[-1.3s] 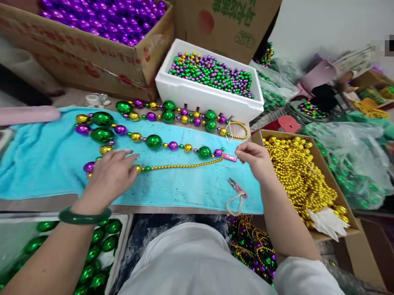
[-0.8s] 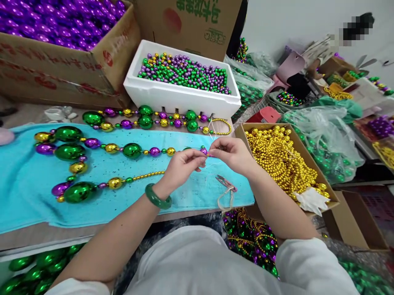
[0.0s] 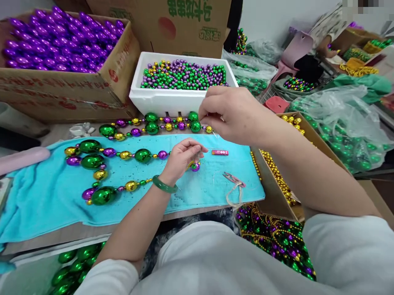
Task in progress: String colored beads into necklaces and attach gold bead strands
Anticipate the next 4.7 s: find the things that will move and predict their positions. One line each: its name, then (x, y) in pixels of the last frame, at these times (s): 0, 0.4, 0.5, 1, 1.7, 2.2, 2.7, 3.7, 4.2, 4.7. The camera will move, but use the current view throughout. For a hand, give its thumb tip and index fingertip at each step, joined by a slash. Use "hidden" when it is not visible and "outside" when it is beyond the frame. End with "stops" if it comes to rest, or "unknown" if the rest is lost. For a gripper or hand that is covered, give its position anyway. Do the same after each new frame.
large green, purple and gold bead necklace: (143, 156) (147, 155) (148, 155) (152, 154) (157, 155) (156, 155) (158, 155) stops
thread snips with cord loop: (234, 180) (234, 180) (234, 180) (231, 177) (221, 151) (232, 156) (228, 168) (256, 162) (226, 169) (222, 167)
left hand: (202, 146)/(199, 148) (205, 156)/(203, 156) (205, 156)/(202, 156) (200, 148)/(196, 150) (211, 156)/(207, 158) (212, 158)/(207, 160) (214, 157)/(209, 158) (192, 151)/(188, 151) (207, 156)/(201, 156) (214, 161)/(211, 162)
right hand: (207, 116)/(203, 123) (221, 122)/(220, 123) (222, 125)/(222, 125) (232, 178)/(235, 175) (211, 159)/(213, 154) (226, 159)/(225, 157) (228, 164)/(219, 168) (255, 159)/(247, 159) (227, 163)/(216, 171) (220, 162)/(215, 171)

